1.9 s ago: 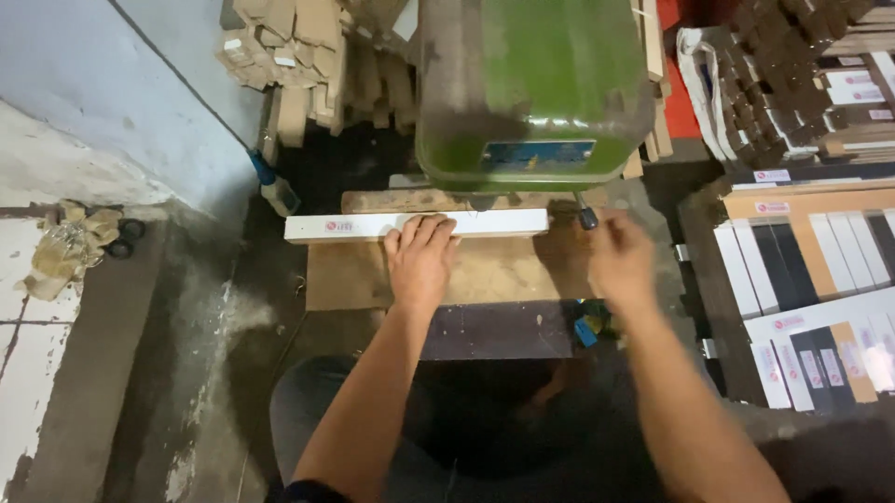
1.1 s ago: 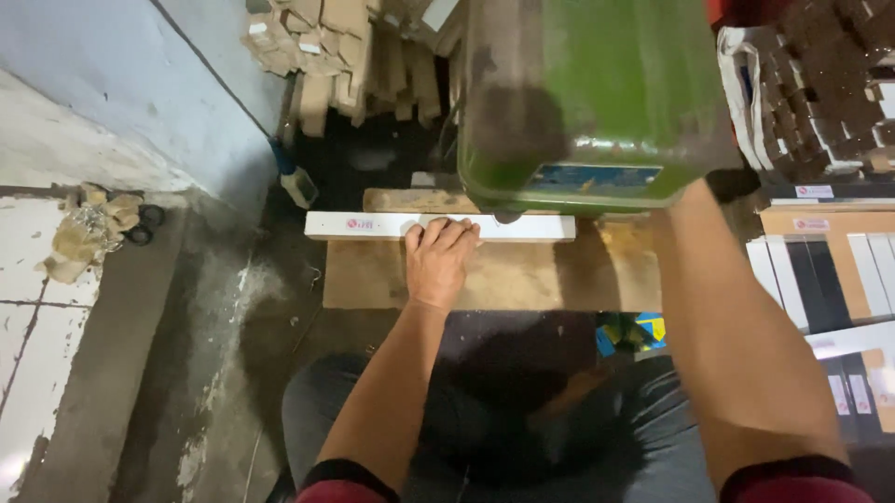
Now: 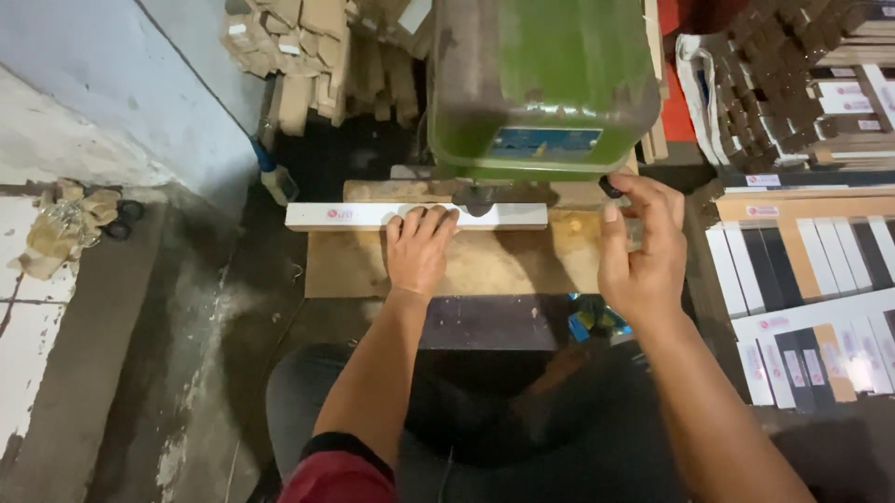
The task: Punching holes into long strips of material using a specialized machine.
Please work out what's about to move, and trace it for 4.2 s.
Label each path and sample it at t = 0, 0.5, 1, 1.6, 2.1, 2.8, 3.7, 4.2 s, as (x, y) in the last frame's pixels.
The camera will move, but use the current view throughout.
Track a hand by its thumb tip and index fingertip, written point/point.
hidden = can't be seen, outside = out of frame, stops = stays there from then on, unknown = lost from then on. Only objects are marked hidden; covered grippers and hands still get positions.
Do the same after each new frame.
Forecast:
bundle of white-faced strips: (417, 217) (419, 218) (418, 216) (417, 215) (364, 220) stops
drill press feed handle with black knobs: (611, 186) (568, 204) (579, 208) (587, 211) (587, 211) (587, 211) (587, 208) (577, 213)
left hand: (450, 227)/(455, 215) (441, 228)/(455, 215) (448, 228)/(456, 215) (302, 215)/(280, 218) (247, 225)/(231, 230) (299, 208)/(270, 198) (457, 249)/(460, 217) (461, 254)/(459, 217)
right hand: (617, 208)/(616, 183) (653, 105)/(652, 85) (581, 153)/(577, 142) (538, 220)/(541, 228) (494, 224)/(489, 230) (510, 225)/(506, 226) (554, 139)/(554, 159) (629, 61)/(621, 47)

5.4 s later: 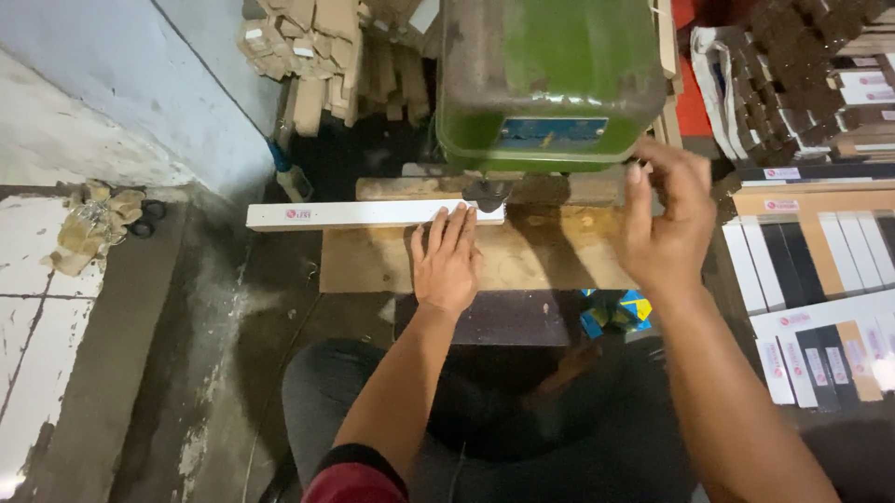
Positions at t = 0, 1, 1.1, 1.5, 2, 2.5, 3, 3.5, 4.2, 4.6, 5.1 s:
bundle of white-faced strips: (375, 214) (373, 218) (374, 215) (377, 212) (466, 231) (569, 222) (566, 214) stops
drill press feed handle with black knobs: (639, 165) (599, 206) stops
left hand: (471, 249)/(473, 212) (468, 246)/(472, 213) (463, 247)/(466, 213) (275, 202)/(239, 211) (358, 237)/(338, 223) (464, 226)/(457, 209) (457, 222)/(454, 205) (457, 229)/(455, 207) (460, 227)/(454, 205) (456, 219)/(449, 202) (453, 218)/(450, 201)
right hand: (638, 170)/(634, 149) (589, 209)/(585, 215) (573, 230)/(572, 231) (508, 216)/(509, 217) (587, 233)/(589, 236) (694, 219)/(703, 220) (679, 211)/(703, 201) (582, 207)/(586, 200) (608, 229)/(600, 223) (588, 223)/(578, 220) (614, 204)/(599, 220)

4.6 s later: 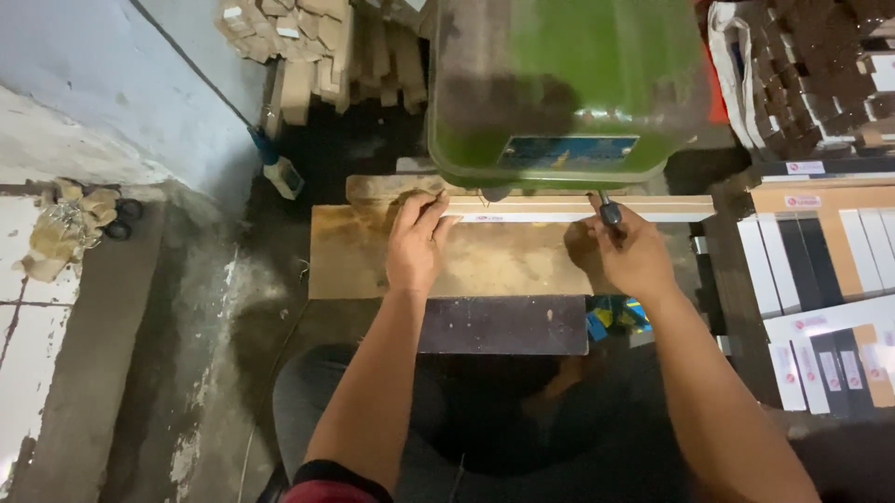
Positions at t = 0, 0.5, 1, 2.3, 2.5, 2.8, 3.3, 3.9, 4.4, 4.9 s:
bundle of white-faced strips: (573, 210) (572, 208) (576, 209) (415, 223) (398, 215) (395, 219) (395, 218) (397, 218) (396, 213) (395, 210)
drill press feed handle with black knobs: (610, 211) (610, 211) (627, 204) (603, 211) (603, 211) (603, 211) (603, 211) (600, 204) (602, 196) (597, 213)
left hand: (454, 218)/(446, 199) (450, 216)/(448, 198) (454, 219)/(447, 199) (290, 236)/(288, 206) (357, 230)/(353, 190) (474, 231)/(466, 203) (476, 228)/(467, 202) (478, 227)/(470, 203) (474, 225)/(471, 201) (472, 219)/(472, 195)
right hand: (596, 223)/(585, 218) (628, 208)/(610, 223) (591, 183)/(591, 193) (532, 240)/(536, 211) (512, 229)/(527, 199) (512, 232)/(534, 204) (519, 230)/(537, 205) (584, 200)/(587, 199) (588, 194)/(595, 176) (606, 212)/(590, 218)

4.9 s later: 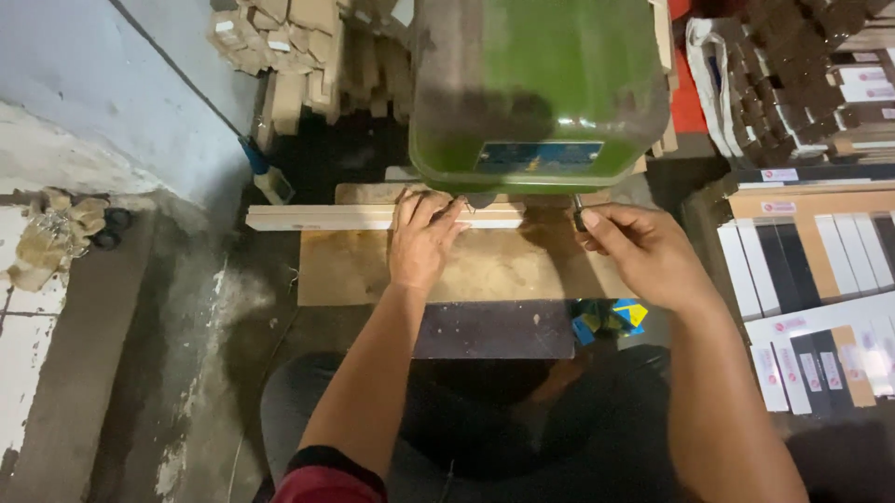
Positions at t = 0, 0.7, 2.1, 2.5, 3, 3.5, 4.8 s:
bundle of white-faced strips: (386, 217) (388, 214) (551, 348) outside outside outside hidden
left hand: (462, 225)/(462, 202) (463, 225)/(459, 207) (554, 374)/(577, 372) outside outside outside (728, 322)/(745, 306)
right hand: (588, 215)/(574, 222) (559, 196)/(575, 206) outside/(705, 449) outside outside outside (739, 207)/(717, 225)

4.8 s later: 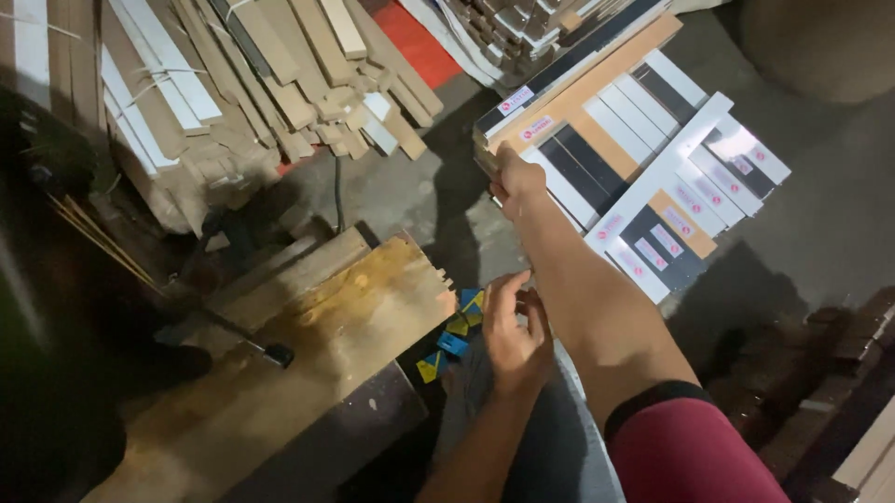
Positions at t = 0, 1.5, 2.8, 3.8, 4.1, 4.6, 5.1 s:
bundle of orange-faced strips: (587, 87) (378, 431) (234, 353) (225, 364) (226, 361) (218, 369) (228, 356)
drill press feed handle with black knobs: (268, 351) (268, 351) (268, 351) (268, 351) (268, 351) (264, 351) (289, 322)
left hand: (528, 294)/(531, 272) outside (100, 454)/(102, 449) (90, 460)/(98, 450) (93, 455)/(87, 452) (233, 377)/(220, 360) (232, 369)/(230, 351)
right hand: (505, 146)/(505, 168) (527, 343)/(567, 293) (384, 252)/(393, 249) (378, 262)/(385, 277) (381, 257)/(391, 261) (298, 329)/(306, 335) (224, 261)/(235, 266)

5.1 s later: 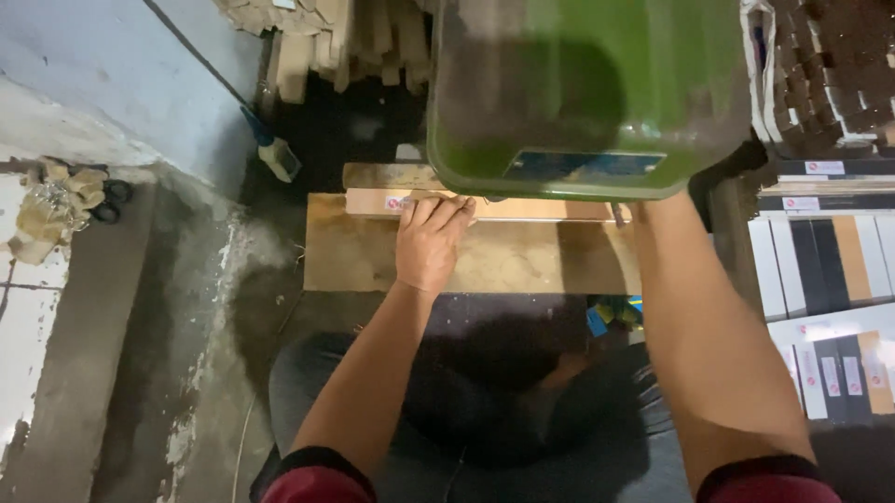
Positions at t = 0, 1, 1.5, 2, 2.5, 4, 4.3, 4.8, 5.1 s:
bundle of orange-faced strips: (487, 207) (488, 210) (488, 208) (491, 206) (490, 206) (551, 212) stops
drill press feed handle with black knobs: (618, 214) (655, 203) (656, 199) (601, 221) (624, 219) (615, 206) (615, 206) (615, 206) (616, 216)
left hand: (464, 219)/(472, 205) (470, 220)/(467, 204) (468, 222)/(469, 205) (448, 223)/(469, 205) (449, 224)/(468, 205) (400, 213)/(403, 224) (408, 209)/(412, 210) (407, 210)/(406, 201) (471, 230)/(467, 202)
right hand: (593, 135)/(580, 145) (659, 235)/(665, 201) (658, 220)/(662, 194) (731, 81)/(730, 83) (669, 58)/(677, 48) (696, 220)/(683, 219) (696, 224)/(681, 227) (693, 214)/(693, 204) (642, 228)/(625, 218)

